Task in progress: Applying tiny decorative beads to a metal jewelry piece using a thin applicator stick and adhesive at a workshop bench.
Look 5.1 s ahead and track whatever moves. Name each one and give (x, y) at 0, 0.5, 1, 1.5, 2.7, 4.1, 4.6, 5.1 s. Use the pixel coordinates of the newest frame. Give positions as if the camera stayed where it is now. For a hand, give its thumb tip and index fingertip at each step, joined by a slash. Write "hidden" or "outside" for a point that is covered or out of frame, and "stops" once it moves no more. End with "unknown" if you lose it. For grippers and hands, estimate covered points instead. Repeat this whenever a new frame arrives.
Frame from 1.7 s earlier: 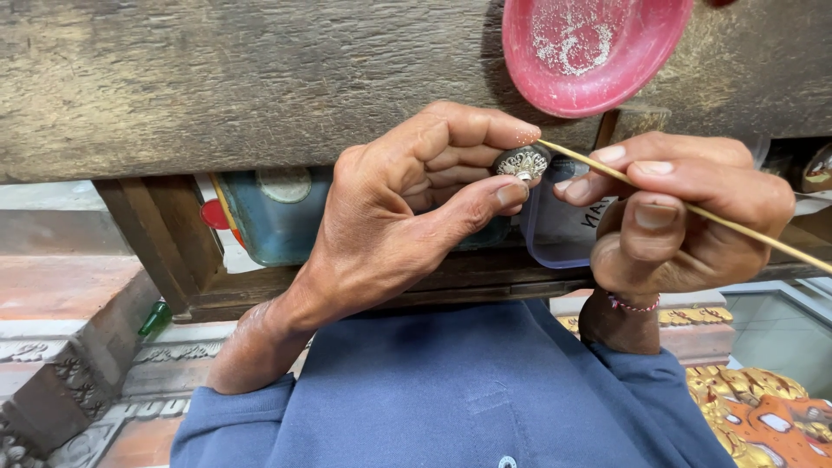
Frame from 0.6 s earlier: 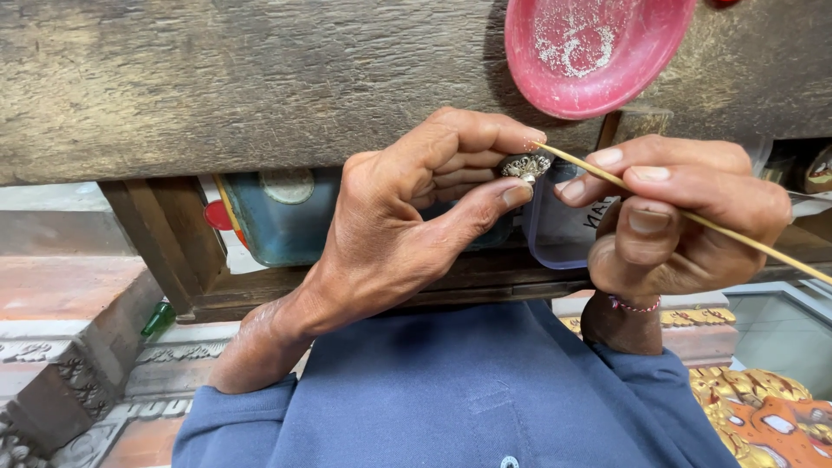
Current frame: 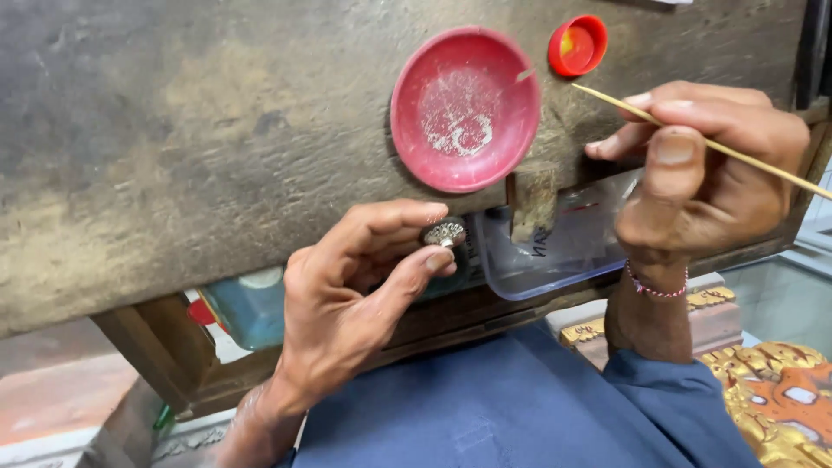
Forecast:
silver filigree jewelry piece: (445, 233) (464, 219) (461, 221) (452, 206) (440, 213) stops
thin wooden applicator stick: (706, 142) (741, 94) (733, 94) (621, 216) (579, 259) stops
left hand: (441, 262)/(435, 214) (457, 247)/(448, 204) (458, 248)/(447, 203) (454, 233)/(445, 182) (441, 240)/(427, 193) stops
right hand: (681, 120)/(666, 101) (702, 66)/(691, 58) (695, 66)/(683, 57) (632, 217)/(617, 190) (546, 237)/(544, 231) stops

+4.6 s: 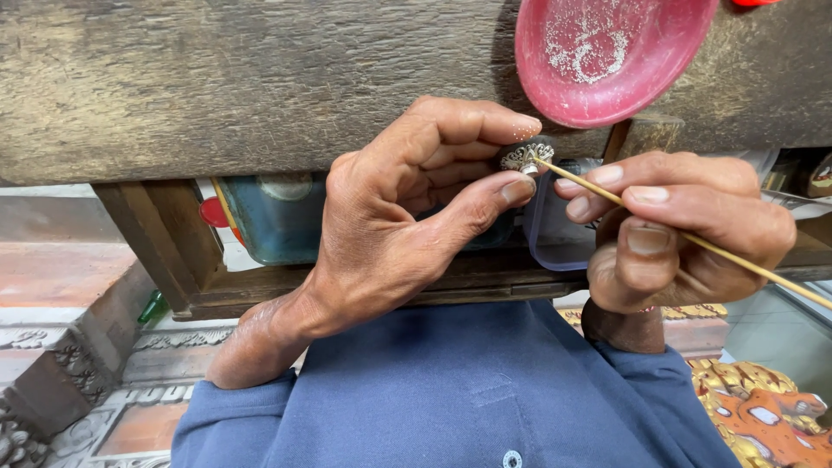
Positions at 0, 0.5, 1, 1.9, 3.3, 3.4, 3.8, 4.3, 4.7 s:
thin wooden applicator stick: (686, 234) (688, 233) (758, 187) (750, 131) (746, 133) (747, 135) (747, 138) (790, 146) (733, 149)
right hand: (654, 205)/(647, 198) (654, 206)/(653, 195) (753, 169)/(741, 161) (731, 105)/(716, 103) (746, 105)/(691, 139) (749, 105)/(694, 135) (742, 107)/(703, 121) (770, 114)/(765, 71) (712, 83)/(705, 50)

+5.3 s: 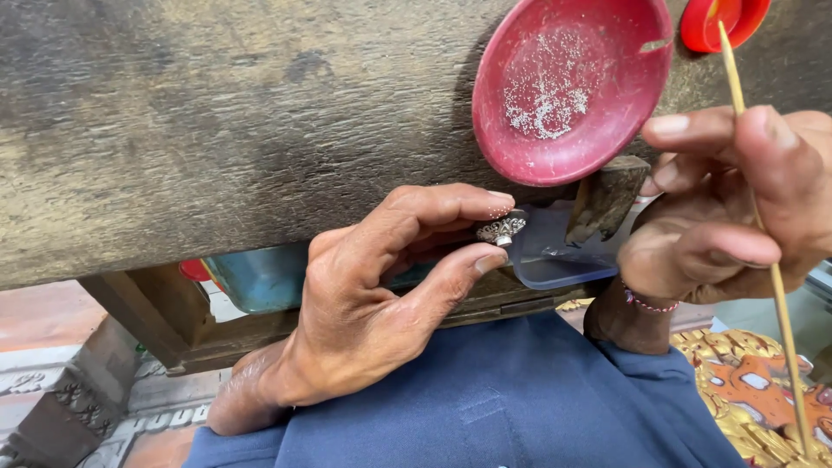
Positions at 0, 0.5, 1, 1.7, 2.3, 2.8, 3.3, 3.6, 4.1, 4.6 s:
thin wooden applicator stick: (767, 241) (746, 219) (749, 264) (622, 219) (739, 192) (744, 214) (698, 211) (696, 214) stops
right hand: (769, 246)/(775, 115) (713, 192)/(716, 148) (704, 229)/(689, 187) (588, 206)/(566, 147) (724, 196)/(746, 123) (735, 204)/(736, 160) (670, 194)/(663, 165) (666, 194)/(657, 167) (660, 185)/(647, 158) (654, 191)/(643, 164)

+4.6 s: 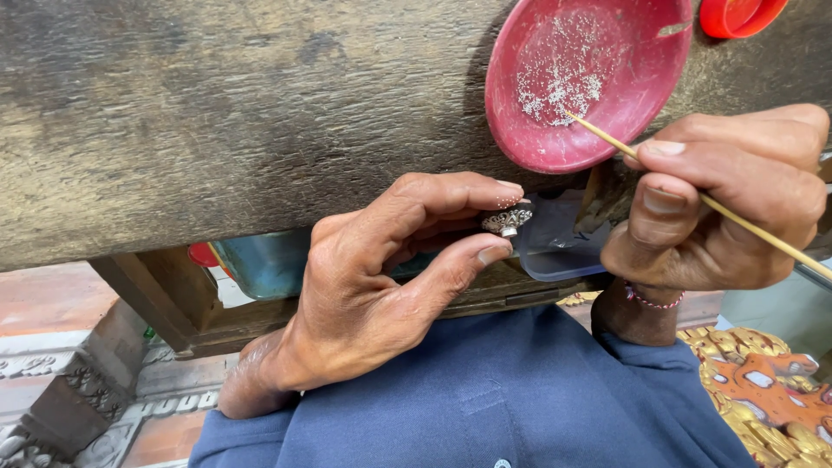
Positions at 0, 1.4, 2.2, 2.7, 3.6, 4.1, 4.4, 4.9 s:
silver filigree jewelry piece: (506, 220) (506, 230) (501, 240) (501, 238) stops
thin wooden applicator stick: (705, 198) (672, 265) (657, 264) (655, 260) stops
left hand: (499, 250)/(502, 191) (513, 262)/(504, 205) (505, 269)/(503, 214) (506, 265)/(504, 213) stops
right hand: (669, 177)/(658, 151) (691, 272)/(656, 243) (656, 268)/(630, 232) (652, 263)/(631, 230) (656, 250)/(637, 228) (653, 247)/(637, 224) stops

